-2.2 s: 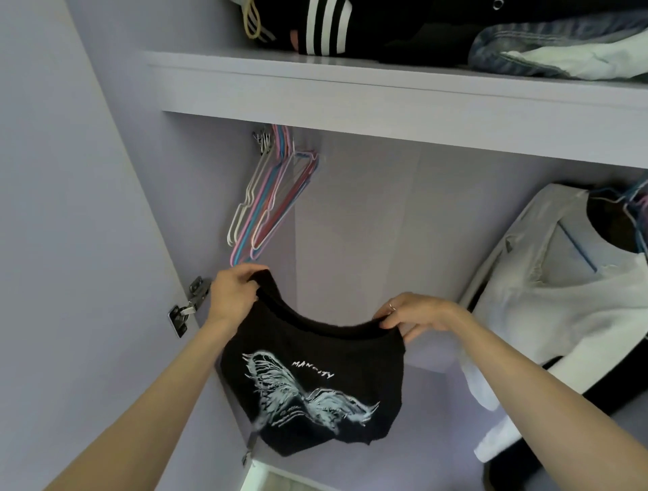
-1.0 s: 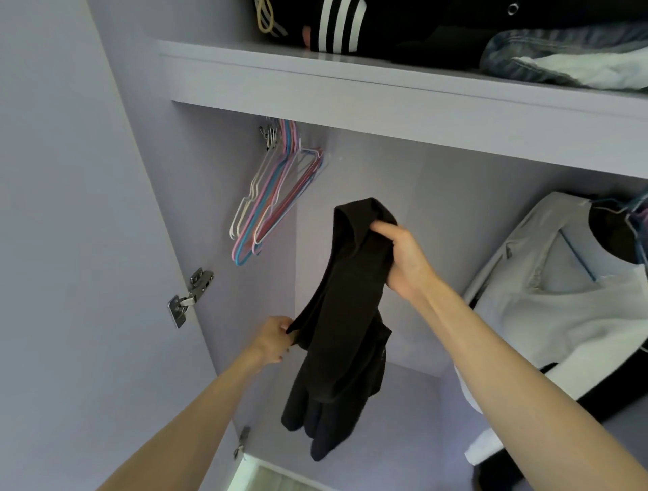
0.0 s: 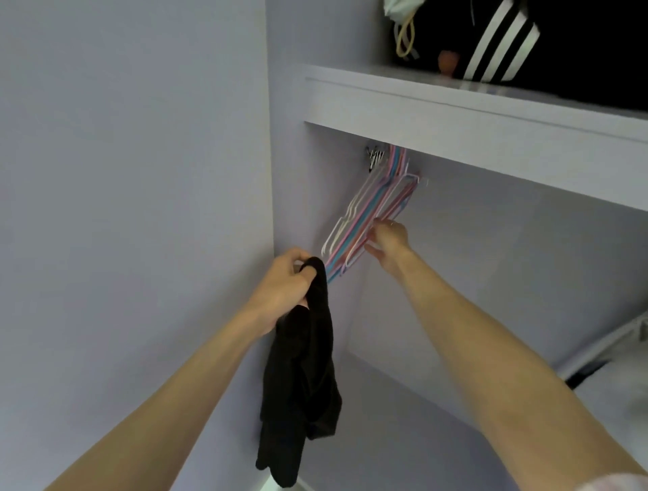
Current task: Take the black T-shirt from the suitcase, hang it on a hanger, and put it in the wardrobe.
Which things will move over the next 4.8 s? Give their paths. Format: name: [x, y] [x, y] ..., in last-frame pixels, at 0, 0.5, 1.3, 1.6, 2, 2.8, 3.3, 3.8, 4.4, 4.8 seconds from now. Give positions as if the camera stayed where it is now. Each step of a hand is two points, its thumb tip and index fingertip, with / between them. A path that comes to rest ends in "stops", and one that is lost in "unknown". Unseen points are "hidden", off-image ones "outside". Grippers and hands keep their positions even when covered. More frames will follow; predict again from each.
black T-shirt with butterfly print: [299, 370] [315, 370] [361, 414] [382, 431] [363, 426] [392, 412] [387, 445] [373, 421] [365, 415] [379, 439]
white wire hanger: [380, 221] [407, 213] [497, 308] [484, 358] [507, 420] [499, 418] [499, 349] [468, 323] [458, 319] [423, 359]
left hand: [313, 264]/[320, 264] [318, 272]/[325, 269] [364, 312]/[373, 312] [371, 318]/[379, 320] [358, 312]/[358, 317] [437, 344]/[435, 338] [420, 300]/[421, 296] [422, 266]/[406, 295] [410, 265]/[399, 296] [366, 307]/[371, 326]
right hand: [370, 224]/[368, 225] [404, 214]/[400, 212] [494, 294]/[492, 325] [516, 318]/[485, 333] [503, 364]/[522, 404] [501, 317]/[480, 358] [440, 370]/[435, 376] [400, 452]/[405, 429] [390, 439]/[410, 429] [502, 414]/[508, 411]

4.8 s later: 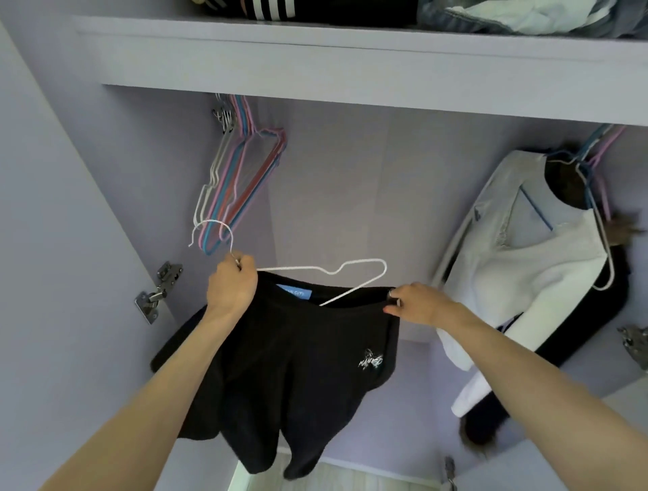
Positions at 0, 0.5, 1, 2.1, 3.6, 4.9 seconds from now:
black T-shirt with butterfly print: [289, 364] [302, 354] [308, 357] [366, 335] [511, 269] outside
white wire hanger: [283, 278] [316, 284] [316, 277] [396, 253] [551, 175] [574, 189]
left hand: [242, 257]/[250, 272] [295, 259]/[297, 267] [295, 253]/[303, 259] [346, 244]/[355, 254] [435, 149]/[498, 79] outside
right hand: [384, 307]/[390, 304] [379, 291]/[374, 288] [354, 295]/[361, 286] [452, 265]/[467, 274] [575, 208]/[578, 209] outside

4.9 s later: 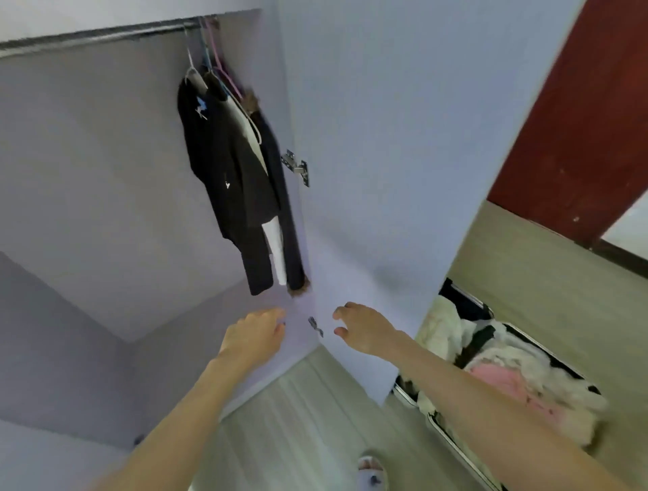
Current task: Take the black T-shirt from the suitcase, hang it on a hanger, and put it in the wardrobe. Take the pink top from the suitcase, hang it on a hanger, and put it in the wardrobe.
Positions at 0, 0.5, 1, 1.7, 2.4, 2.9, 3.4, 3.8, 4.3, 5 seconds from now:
pink checked top: [506, 390] [506, 390] [506, 390] [517, 406] [541, 376] [527, 350] [357, 393] [207, 330] [165, 312] [82, 275]
left hand: [278, 317]/[283, 314] [476, 356]/[476, 358] [478, 381]/[478, 383] [474, 396]/[475, 397] [526, 368]/[522, 356] [504, 370]/[490, 353] [317, 430]/[316, 420] [169, 391]/[175, 387] [55, 257]/[72, 255] [20, 202]/[36, 202]
right hand: [337, 323]/[337, 315] [521, 376]/[514, 367] [534, 412]/[533, 411] [509, 421]/[512, 423] [547, 361]/[539, 368] [530, 337]/[529, 344] [346, 343]/[348, 352] [218, 276]/[217, 279] [181, 249]/[196, 258] [72, 217]/[68, 226]

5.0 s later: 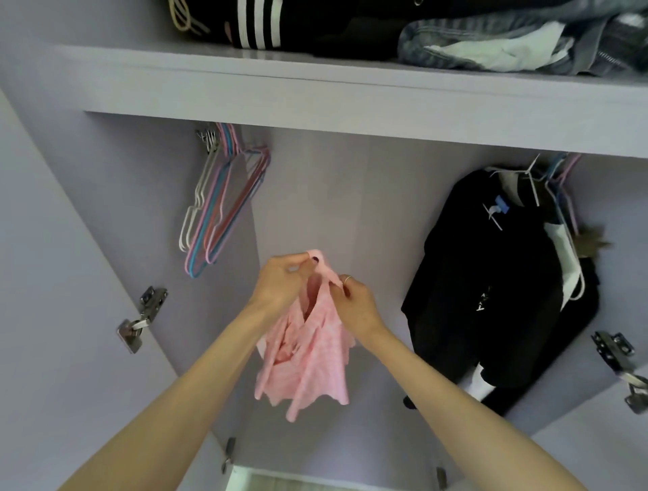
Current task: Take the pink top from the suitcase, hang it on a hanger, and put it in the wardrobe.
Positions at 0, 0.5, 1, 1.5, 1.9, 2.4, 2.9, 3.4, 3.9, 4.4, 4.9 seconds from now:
pink checked top: [307, 339] [348, 365] [349, 333] [338, 356] [355, 350] [316, 338] [304, 343] [284, 354] [209, 327] [170, 314] [165, 345]
pink hanger: [233, 197] [233, 197] [233, 197] [233, 197] [233, 197] [233, 197] [233, 197] [233, 197] [233, 197] [230, 178] [261, 191]
left hand: [314, 260]/[323, 264] [283, 290]/[288, 282] [255, 306]/[275, 295] [285, 356]/[287, 342] [337, 279]/[332, 279] [237, 288]/[251, 284] [240, 311]/[255, 305] [246, 299]/[237, 298] [164, 243]/[172, 257] [145, 223]/[159, 226] [170, 228]/[181, 237]
right hand: [335, 283]/[328, 294] [344, 269]/[348, 271] [413, 266]/[398, 263] [383, 248]/[370, 244] [352, 250]/[340, 248] [406, 274]/[399, 273] [361, 259]/[358, 255] [319, 264]/[314, 262] [234, 245]/[228, 224] [199, 215]/[197, 221] [255, 187]/[246, 187]

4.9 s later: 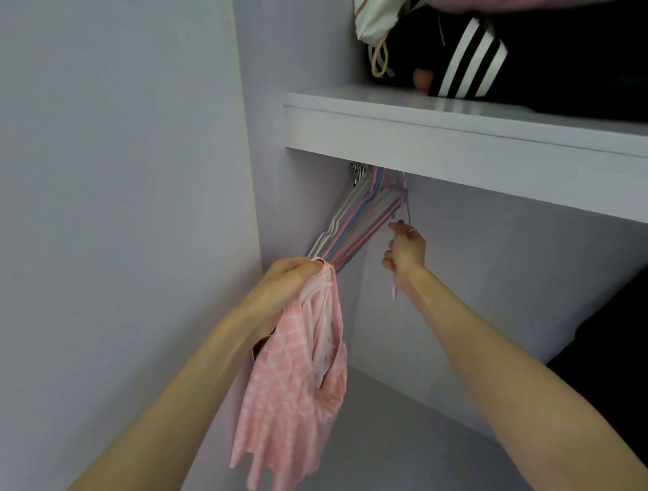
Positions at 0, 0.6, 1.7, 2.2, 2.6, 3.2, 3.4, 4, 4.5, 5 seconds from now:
pink checked top: [296, 380] [358, 404] [357, 413] [381, 423] [388, 438] [383, 420] [394, 437] [409, 417] [451, 465] [503, 468]
pink hanger: [401, 233] [486, 291] [519, 406] [475, 402] [482, 352] [490, 333] [444, 346] [414, 340] [472, 370] [512, 379]
left hand: [324, 262]/[331, 273] [370, 302]/[375, 310] [392, 313]/[384, 322] [455, 347]/[450, 339] [441, 332]/[457, 325] [452, 274]/[435, 315] [408, 293]/[405, 327] [411, 332]/[403, 329] [465, 336]/[458, 364] [496, 361]/[477, 364]
right hand: [399, 230]/[389, 227] [474, 277]/[484, 306] [547, 351]/[521, 374] [521, 318]/[510, 364] [463, 375]/[456, 387] [440, 424]/[439, 405] [475, 430]/[467, 416] [566, 428]/[563, 414] [511, 414]/[508, 374] [541, 388]/[591, 432]

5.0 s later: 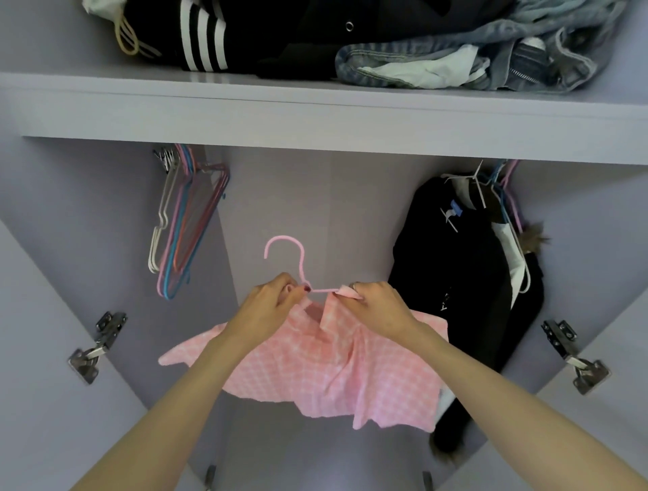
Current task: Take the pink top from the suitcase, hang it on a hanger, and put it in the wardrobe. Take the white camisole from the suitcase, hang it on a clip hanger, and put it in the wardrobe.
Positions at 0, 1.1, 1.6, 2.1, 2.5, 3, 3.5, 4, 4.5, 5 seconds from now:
pink checked top: [329, 359] [448, 301] [451, 270] [456, 274] [447, 272] [447, 272] hidden hidden hidden hidden
pink hanger: [309, 292] [465, 206] [459, 186] [469, 193] [474, 194] [474, 194] hidden hidden hidden hidden
left hand: [301, 284]/[293, 292] [358, 213]/[377, 172] [353, 192]/[384, 129] [351, 193]/[382, 127] [372, 285]/[372, 241] outside outside outside outside outside
right hand: [338, 291]/[365, 306] [479, 259]/[480, 267] [475, 213]/[476, 215] [476, 237]/[478, 240] [517, 288]/[510, 274] outside outside outside outside outside

